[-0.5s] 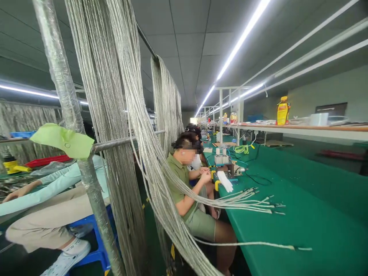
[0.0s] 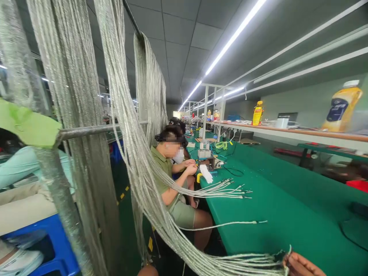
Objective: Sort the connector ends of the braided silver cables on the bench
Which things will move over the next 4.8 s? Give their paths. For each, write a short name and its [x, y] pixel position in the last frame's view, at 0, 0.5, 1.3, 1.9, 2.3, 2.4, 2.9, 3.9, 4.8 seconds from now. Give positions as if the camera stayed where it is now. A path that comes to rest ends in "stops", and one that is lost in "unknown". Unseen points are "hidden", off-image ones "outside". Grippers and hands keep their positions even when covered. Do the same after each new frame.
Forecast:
braided silver cable: hidden [283, 263] [278, 258] [271, 260] [274, 263] [275, 263] [271, 261] [276, 259] [277, 262]

